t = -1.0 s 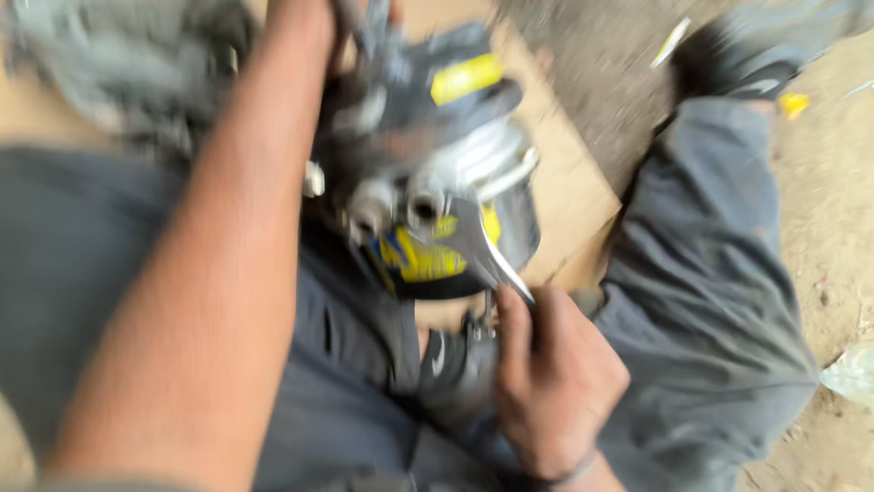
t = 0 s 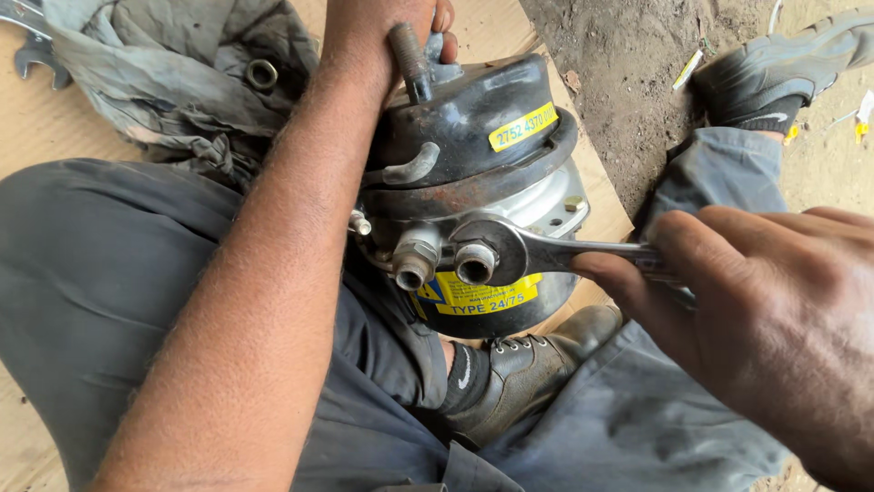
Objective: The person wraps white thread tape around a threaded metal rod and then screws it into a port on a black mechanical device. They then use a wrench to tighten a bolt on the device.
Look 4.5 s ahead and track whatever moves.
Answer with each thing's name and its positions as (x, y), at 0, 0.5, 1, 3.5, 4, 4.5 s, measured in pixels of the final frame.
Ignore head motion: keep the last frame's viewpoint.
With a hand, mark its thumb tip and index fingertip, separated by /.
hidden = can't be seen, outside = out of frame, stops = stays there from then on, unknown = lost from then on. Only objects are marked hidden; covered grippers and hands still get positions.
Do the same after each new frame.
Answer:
steel open-end wrench: (587, 256) (574, 279) (510, 369) (576, 298) (557, 339) (584, 346)
threaded metal hex fitting: (474, 260) (452, 281) (479, 239) (458, 257) (468, 293) (481, 238)
left hand: outside/(436, 2) outside/(431, 16) outside/(434, 10) (445, 5)/(444, 17) outside/(425, 8) outside
right hand: (595, 279)/(687, 293) (686, 325)/(727, 328) (524, 405)/(515, 397) (630, 347)/(656, 351) (559, 368)/(567, 370) (589, 384)/(574, 404)

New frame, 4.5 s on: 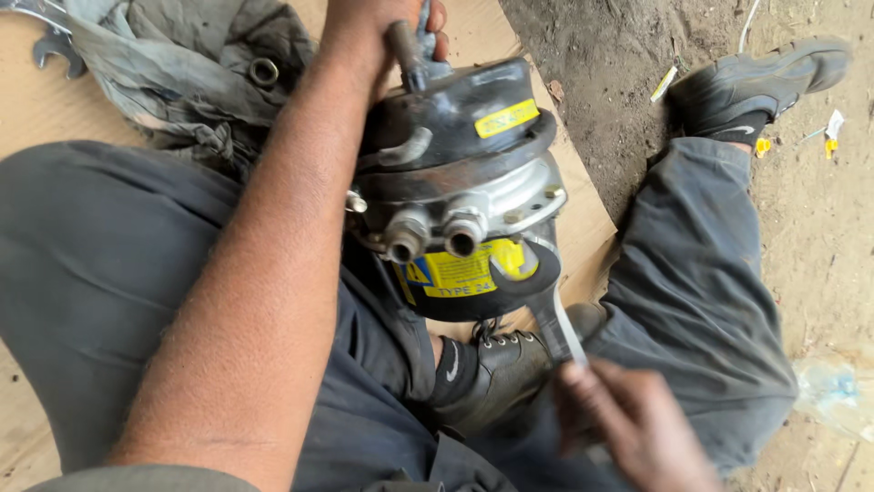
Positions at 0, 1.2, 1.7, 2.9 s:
steel open-end wrench: (560, 335) (442, 343) (537, 315) (532, 334)
threaded metal hex fitting: (463, 231) (437, 280) (440, 232) (450, 278)
left hand: outside outside/(415, 8) outside outside/(409, 13)
right hand: (565, 370)/(551, 392) (439, 355)/(425, 364) (562, 352)/(565, 395) (536, 361)/(541, 354)

